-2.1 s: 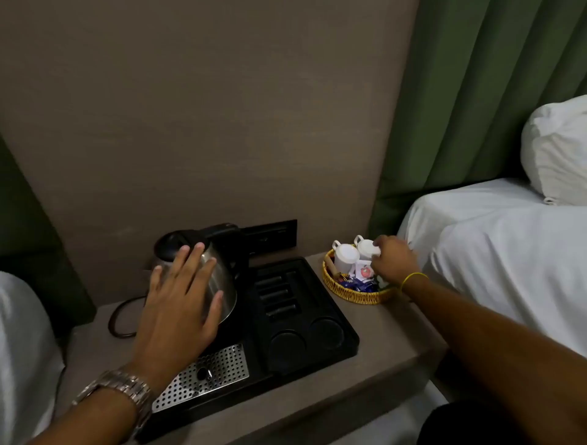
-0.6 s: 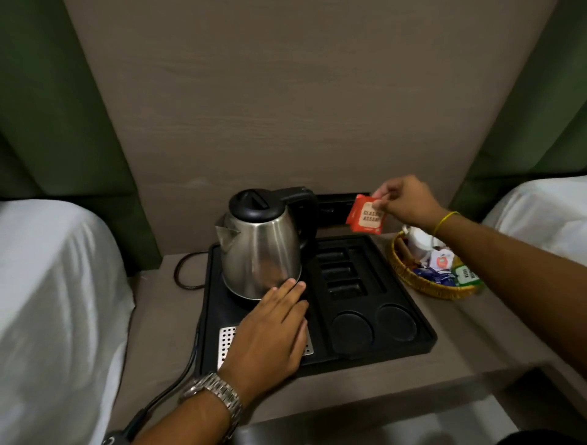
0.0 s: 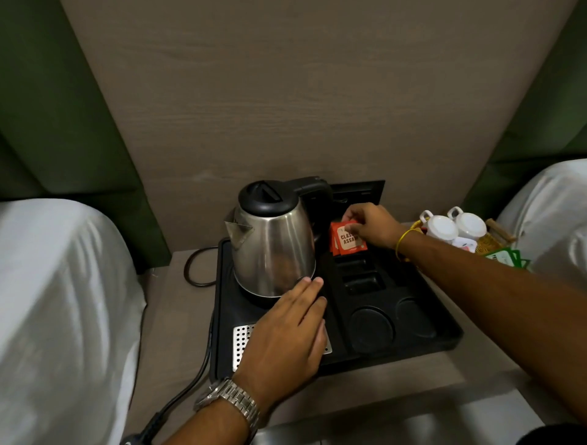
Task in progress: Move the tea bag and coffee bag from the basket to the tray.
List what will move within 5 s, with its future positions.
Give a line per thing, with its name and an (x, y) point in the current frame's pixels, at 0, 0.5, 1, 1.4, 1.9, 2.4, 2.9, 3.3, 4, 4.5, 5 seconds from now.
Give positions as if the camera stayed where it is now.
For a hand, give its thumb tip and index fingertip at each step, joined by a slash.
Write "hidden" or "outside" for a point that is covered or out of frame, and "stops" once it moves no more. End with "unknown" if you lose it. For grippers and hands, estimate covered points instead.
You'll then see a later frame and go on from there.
green Premium Green tea bags: (505, 259) (505, 259) (505, 259) (505, 259) (501, 267) (513, 229) (364, 248) (352, 258) (354, 253) stops
white sugar packets: (465, 245) (465, 245) (465, 245) (465, 245) (465, 245) (465, 245) (465, 245) (465, 245) (465, 245) (459, 250) (468, 233)
left hand: (322, 326)/(323, 298) (330, 347)/(313, 316) (342, 368)/(311, 320) (341, 370)/(308, 321) (340, 368)/(303, 323) (339, 369)/(304, 323) (339, 367)/(307, 320) (339, 367)/(308, 319) (341, 371)/(305, 324) stops
right hand: (347, 230)/(345, 224) (347, 248)/(342, 229) (352, 244)/(356, 216) (475, 224)/(484, 217) (507, 259)/(509, 257) (504, 222)/(512, 206) (366, 244)/(359, 232) (353, 254)/(343, 239) (452, 219)/(447, 212) (466, 250)/(463, 241) (476, 226)/(480, 220)

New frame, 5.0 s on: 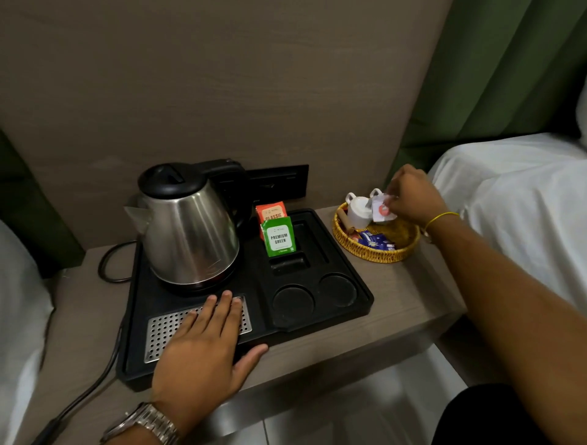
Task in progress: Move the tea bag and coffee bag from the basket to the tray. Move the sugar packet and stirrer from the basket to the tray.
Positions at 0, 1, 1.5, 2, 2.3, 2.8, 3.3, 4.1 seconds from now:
white sugar packets: (382, 209) (288, 261) stops
blue sachets: (374, 240) (374, 240) (374, 240) (374, 240) (371, 238) (368, 216) (316, 249) (317, 251)
right hand: (389, 202)/(392, 197) (291, 257)/(285, 251) (331, 218)/(330, 220) (381, 247)/(379, 241) (383, 248)/(377, 245) (373, 218)/(367, 212) (325, 248)/(322, 242) (358, 235)/(360, 233)

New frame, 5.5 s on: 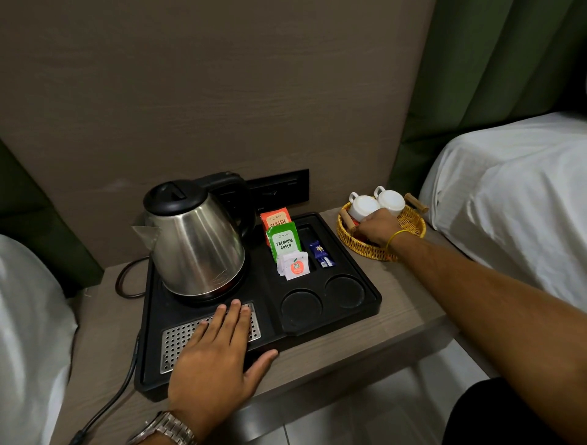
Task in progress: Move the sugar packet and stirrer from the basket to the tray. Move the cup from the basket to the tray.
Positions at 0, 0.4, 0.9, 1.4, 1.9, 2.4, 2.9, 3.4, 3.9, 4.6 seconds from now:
red coffee sachets: (355, 223) (358, 219) (362, 217) (359, 215) (360, 202) (308, 214) (315, 219) (309, 235) (309, 236) (310, 240)
right hand: (355, 229)/(366, 223) (357, 225)/(373, 219) (363, 222)/(375, 220) (361, 221)/(366, 222) (372, 207)/(370, 212) (317, 221)/(318, 224) (312, 232)/(323, 237) (325, 219)/(321, 220) (320, 231)/(320, 221) (352, 207)/(354, 200)

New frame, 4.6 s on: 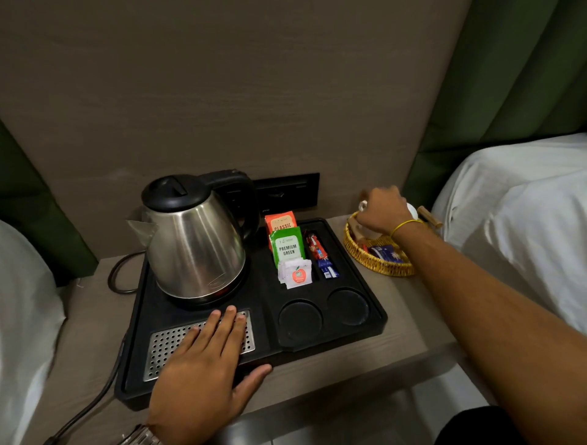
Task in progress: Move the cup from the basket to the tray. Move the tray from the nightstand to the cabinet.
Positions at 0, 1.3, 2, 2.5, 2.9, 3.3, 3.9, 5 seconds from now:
white cup: (369, 213) (289, 315) (303, 309) stops
white cup: (410, 212) (410, 212) (400, 216) (395, 218) (402, 214) (380, 258) (348, 293) (341, 299)
left hand: (263, 368)/(232, 324) (261, 364)/(232, 318) (263, 367)/(234, 322) (260, 370)/(226, 329) (260, 370)/(230, 325) (260, 368)/(231, 320) (261, 365)/(232, 317) (149, 306)/(144, 317)
right hand: (361, 217)/(363, 210) (290, 332)/(270, 301) (328, 242)/(325, 211) (392, 234)/(392, 206) (396, 217)/(397, 200) (375, 264)/(356, 250) (353, 313)/(333, 284) (329, 256)/(348, 260)

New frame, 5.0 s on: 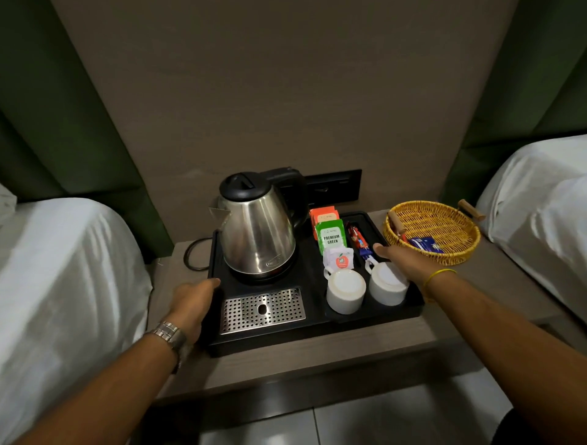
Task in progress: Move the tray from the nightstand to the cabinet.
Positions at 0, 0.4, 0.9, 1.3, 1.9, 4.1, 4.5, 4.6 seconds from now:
black tray: (307, 283) (299, 286) (307, 266) (315, 247) outside hidden hidden hidden
left hand: (220, 279)/(215, 289) (212, 268)/(209, 289) unknown
right hand: (371, 244)/(389, 249) (382, 230)/(379, 261) unknown

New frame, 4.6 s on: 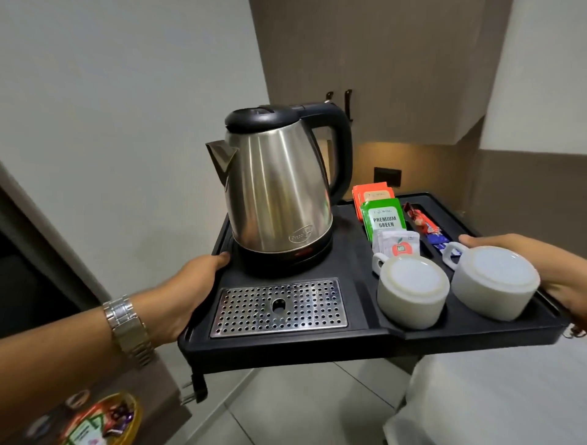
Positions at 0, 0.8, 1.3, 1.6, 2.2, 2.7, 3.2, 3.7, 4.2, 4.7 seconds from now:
black tray: (358, 280) (330, 261) (324, 225) (335, 210) (350, 210) (347, 209) (346, 210) (344, 209) (344, 208) (341, 205)
left hand: (230, 253)/(240, 278) (272, 245)/(278, 256) (287, 205)/(289, 218) (305, 193)/(309, 190) (322, 196)/(320, 198) (321, 196)/(320, 197) (317, 202)/(317, 204) (313, 202)/(315, 203) (312, 204)/(315, 205) (311, 203)/(315, 200)

